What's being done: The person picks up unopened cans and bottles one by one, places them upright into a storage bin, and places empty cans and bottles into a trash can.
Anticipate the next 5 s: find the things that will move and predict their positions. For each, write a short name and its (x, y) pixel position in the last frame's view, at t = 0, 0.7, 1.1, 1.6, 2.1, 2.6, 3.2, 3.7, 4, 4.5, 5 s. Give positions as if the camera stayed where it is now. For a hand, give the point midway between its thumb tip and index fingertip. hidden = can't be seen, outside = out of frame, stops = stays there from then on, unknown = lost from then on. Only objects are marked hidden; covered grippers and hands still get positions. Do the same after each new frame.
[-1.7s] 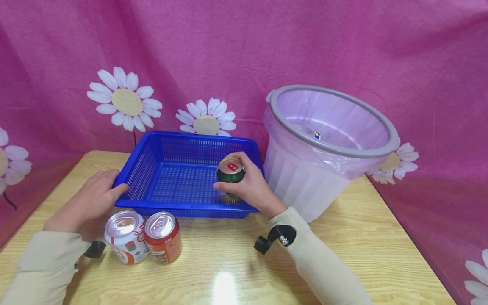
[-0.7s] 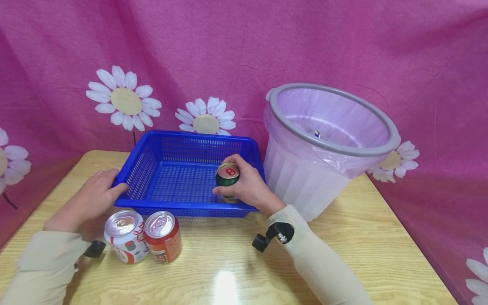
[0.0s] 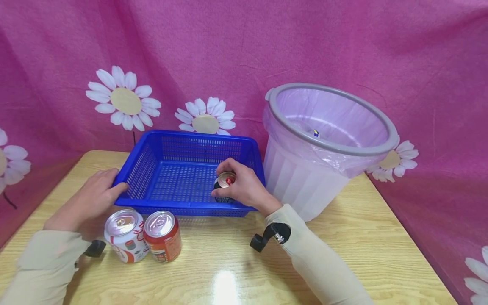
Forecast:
right hand: (219, 182) (216, 184) (217, 183) (217, 180) (222, 173) (219, 176) (203, 191) (194, 200) (191, 202) (182, 208) (172, 216)

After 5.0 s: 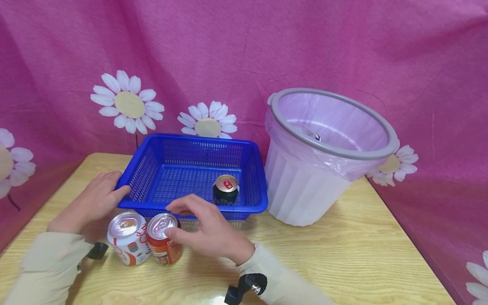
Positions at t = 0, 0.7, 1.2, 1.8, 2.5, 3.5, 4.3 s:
right hand: (174, 217) (161, 227) (159, 231) (157, 237) (159, 239) stops

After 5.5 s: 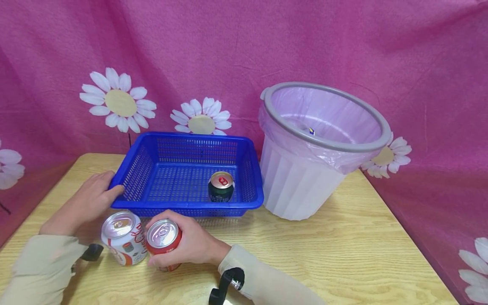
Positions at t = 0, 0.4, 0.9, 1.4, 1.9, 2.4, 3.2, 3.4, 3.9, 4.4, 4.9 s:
red cola can: (165, 243) (164, 243) (167, 240) (173, 231) (180, 222) (183, 213) (191, 191) (192, 185) (192, 178) stops
right hand: (157, 240) (158, 239) (160, 235) (164, 225) (172, 215) (176, 205) (184, 178) (186, 172) (186, 166) stops

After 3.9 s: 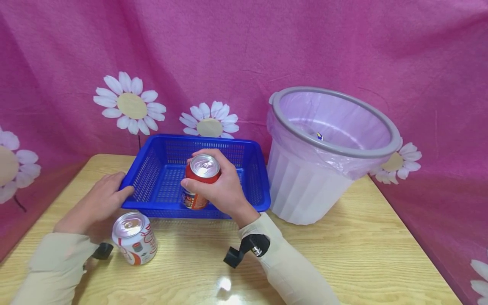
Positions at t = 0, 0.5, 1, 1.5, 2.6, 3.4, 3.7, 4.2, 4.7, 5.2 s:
red cola can: (201, 180) (201, 177) (201, 177) (199, 180) (188, 188) (192, 190) (194, 190) (199, 188) stops
right hand: (195, 168) (195, 165) (195, 167) (193, 172) (185, 184) (188, 187) (190, 187) (196, 186) stops

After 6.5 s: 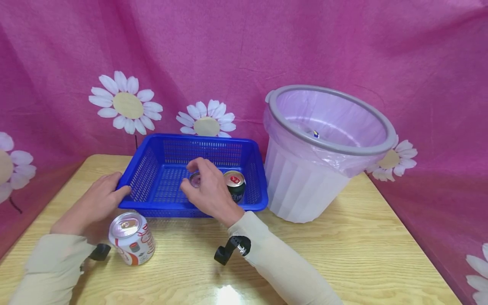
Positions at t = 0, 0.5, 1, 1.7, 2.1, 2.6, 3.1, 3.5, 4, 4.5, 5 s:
right hand: (193, 175) (193, 177) (185, 186) (177, 200) (170, 204) (154, 211) (145, 225) (140, 226) (136, 225) (134, 228) (130, 228)

